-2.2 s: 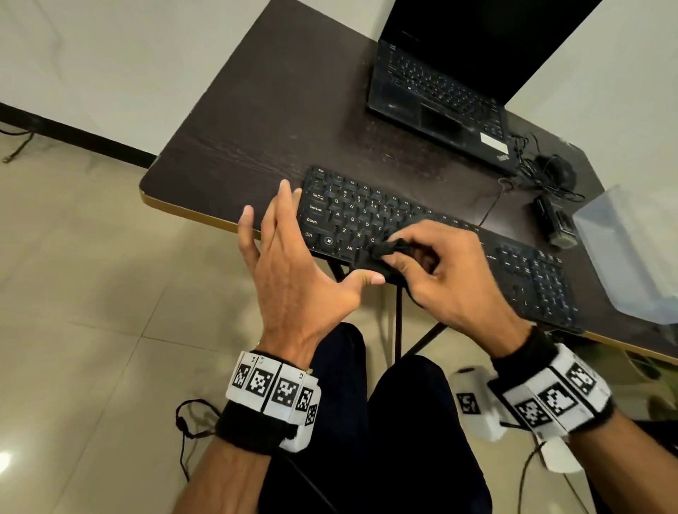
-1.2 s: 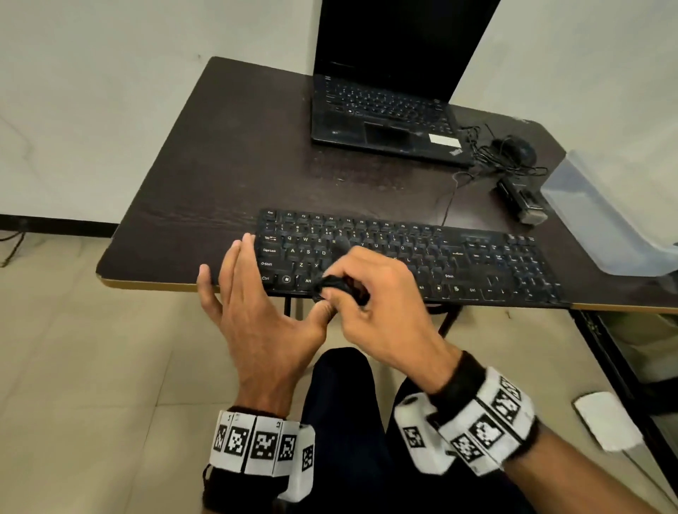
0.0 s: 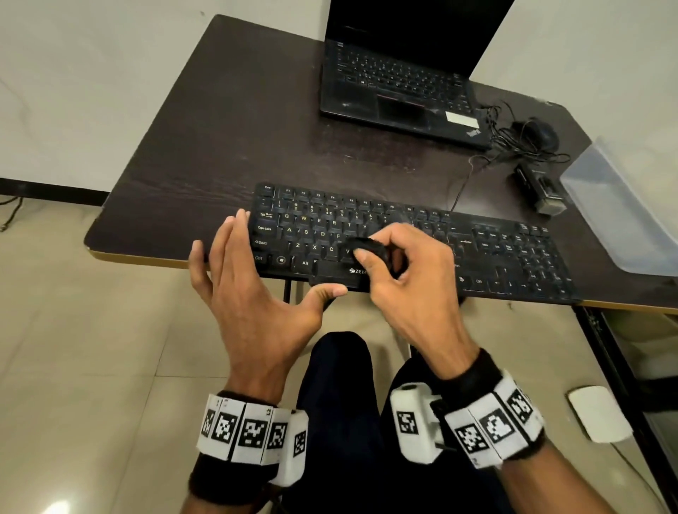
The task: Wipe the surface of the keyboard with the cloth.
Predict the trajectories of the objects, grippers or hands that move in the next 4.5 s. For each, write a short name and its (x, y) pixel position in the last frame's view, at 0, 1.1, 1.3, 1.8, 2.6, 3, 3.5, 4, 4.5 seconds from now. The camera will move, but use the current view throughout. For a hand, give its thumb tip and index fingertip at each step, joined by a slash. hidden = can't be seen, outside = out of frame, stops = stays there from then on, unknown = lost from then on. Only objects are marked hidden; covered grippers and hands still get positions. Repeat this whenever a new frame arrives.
small black cloth: (367, 252) (376, 259) (325, 241) (366, 240) (309, 221) (346, 215) (374, 219) (392, 216) (341, 205)
right hand: (365, 251)/(368, 258) (377, 272)/(374, 257) (315, 247)/(322, 240) (352, 245)/(360, 243) (296, 224)/(305, 222) (333, 219)/(344, 220) (365, 218)/(373, 222) (382, 213)/(394, 221) (331, 209)/(336, 207)

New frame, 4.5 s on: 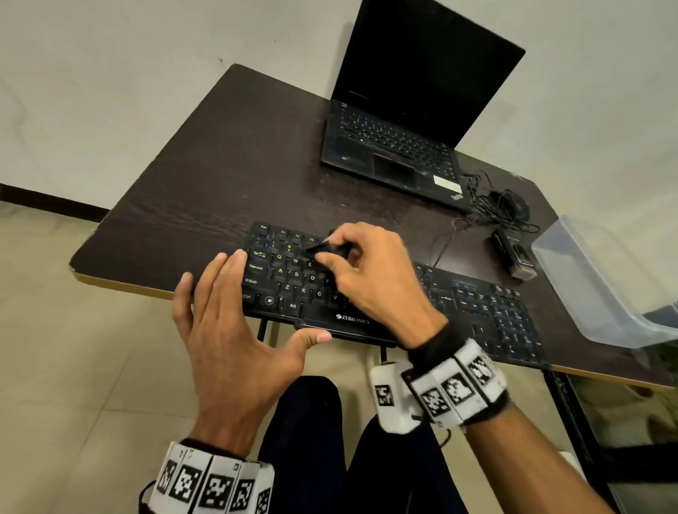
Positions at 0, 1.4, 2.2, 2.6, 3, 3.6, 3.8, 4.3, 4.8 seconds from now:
small black cloth: (331, 250) (334, 230) (326, 231) (405, 269) (415, 289) (415, 305) (390, 306) (435, 326) (389, 314)
right hand: (321, 252)/(325, 251) (314, 234)/(316, 237) (303, 240)/(304, 241) (386, 267)/(387, 271) (395, 290)/(398, 295) (393, 303)/(398, 306) (366, 305)/(370, 305) (411, 324)/(418, 327) (376, 326)/(385, 323)

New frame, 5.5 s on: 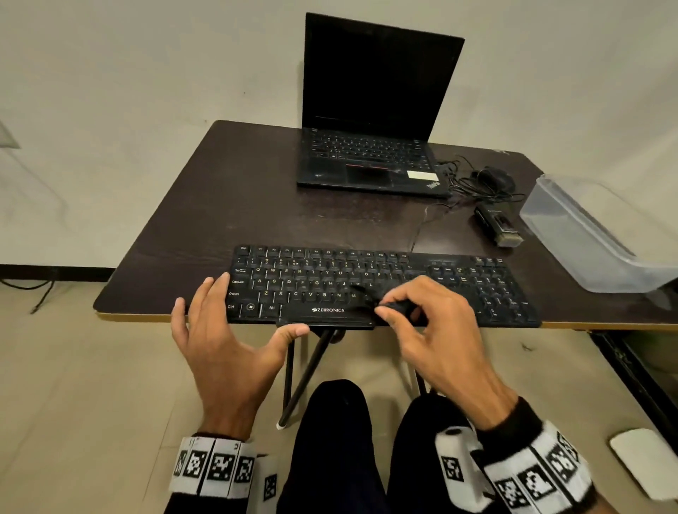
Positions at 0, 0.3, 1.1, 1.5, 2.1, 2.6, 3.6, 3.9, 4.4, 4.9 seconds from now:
small black cloth: (394, 305) (436, 304) (353, 296) (344, 289) (350, 278) (392, 268) (362, 252) (325, 254) (336, 248) (357, 252)
left hand: (305, 321)/(230, 284) (356, 320)/(267, 263) (350, 314)/(275, 271) (345, 313)/(274, 271) (351, 318)/(273, 273) (358, 320)/(276, 273) (359, 320)/(272, 278) (358, 320)/(272, 277) (361, 325)/(271, 277) (363, 326)/(271, 278)
right hand: (383, 311)/(387, 311) (423, 320)/(424, 305) (340, 302)/(344, 300) (331, 290)/(334, 292) (337, 280)/(340, 281) (375, 270)/(382, 273) (359, 260)/(358, 256) (319, 259)/(316, 258) (344, 261)/(343, 258) (362, 260)/(358, 260)

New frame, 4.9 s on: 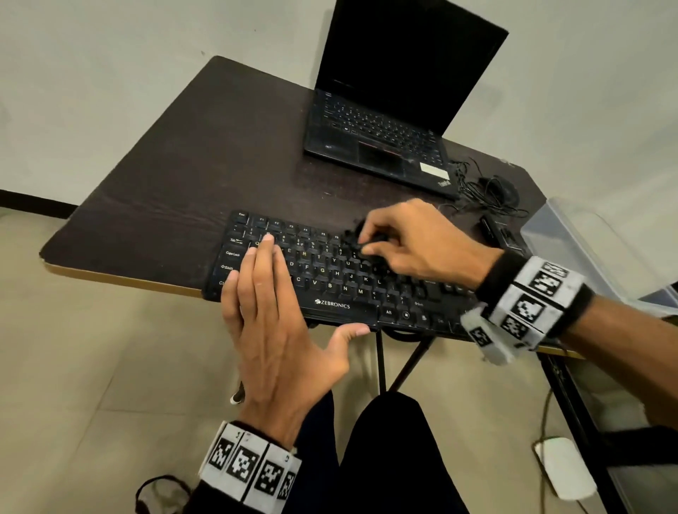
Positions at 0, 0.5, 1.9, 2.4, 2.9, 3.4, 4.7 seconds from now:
small black cloth: (367, 242) (272, 206) (351, 254) (354, 252) (434, 295) (430, 305) (427, 299)
left hand: (365, 325)/(269, 255) (364, 325)/(269, 254) (359, 314)/(266, 256) (359, 314)/(266, 255) (358, 313)/(265, 255) (360, 312)/(266, 254) (386, 319)/(355, 281)
right hand: (369, 252)/(365, 251) (281, 217)/(281, 216) (345, 264)/(343, 267) (347, 262)/(344, 264) (421, 302)/(420, 304) (425, 309)/(425, 310) (417, 307)/(422, 300)

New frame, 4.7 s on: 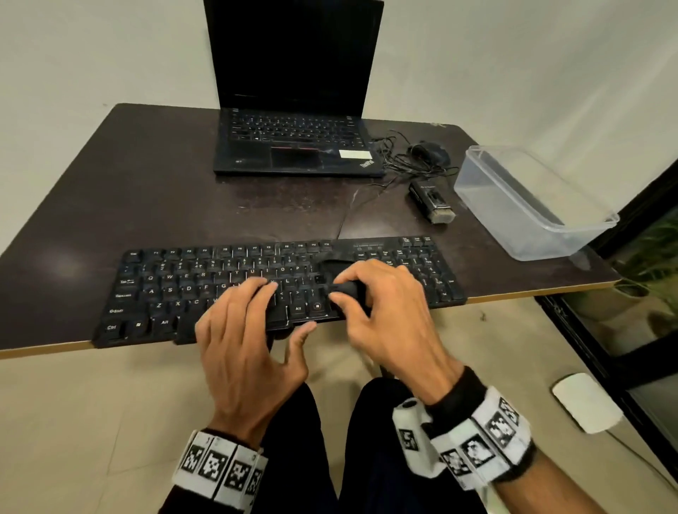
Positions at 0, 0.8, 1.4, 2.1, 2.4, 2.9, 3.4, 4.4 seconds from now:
small black cloth: (343, 284) (320, 260) (315, 246) (298, 242) (274, 243) (337, 246) (266, 227) (375, 228)
left hand: (305, 314)/(267, 286) (299, 316)/(274, 314) (303, 323)/(275, 314) (309, 330)/(278, 315) (302, 327)/(276, 315) (304, 323)/(273, 316) (301, 328)/(272, 317) (297, 324)/(268, 316)
right hand: (336, 294)/(339, 286) (307, 272)/(307, 269) (305, 252)/(305, 253) (294, 249)/(289, 246) (272, 250)/(262, 251) (344, 247)/(339, 249) (262, 240)/(259, 243) (373, 240)/(370, 239)

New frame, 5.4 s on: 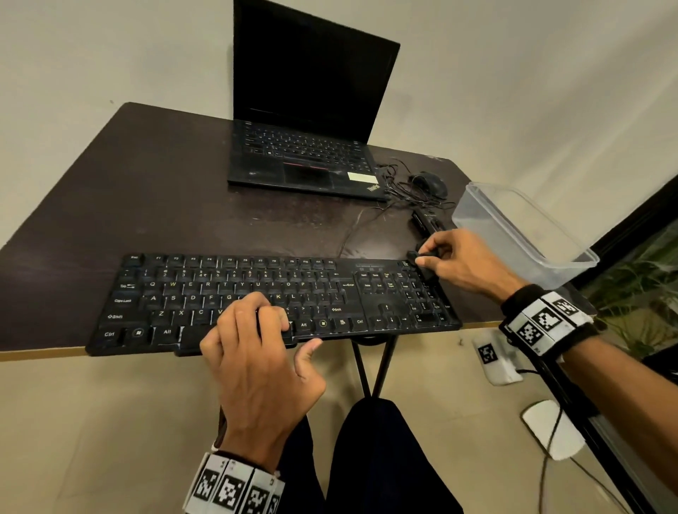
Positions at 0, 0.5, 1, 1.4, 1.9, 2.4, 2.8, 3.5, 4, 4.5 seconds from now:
small black cloth: (425, 261) (431, 260) (422, 270) (426, 262) (352, 262) (413, 275) (395, 278) (378, 271) (420, 275) (441, 294)
right hand: (417, 260)/(421, 263) (424, 255)/(426, 260) (411, 268)/(411, 270) (418, 266)/(416, 266) (340, 265)/(345, 269) (396, 274)/(402, 279) (380, 272)/(389, 276) (367, 280)/(375, 279) (406, 278)/(410, 283) (423, 305)/(429, 310)

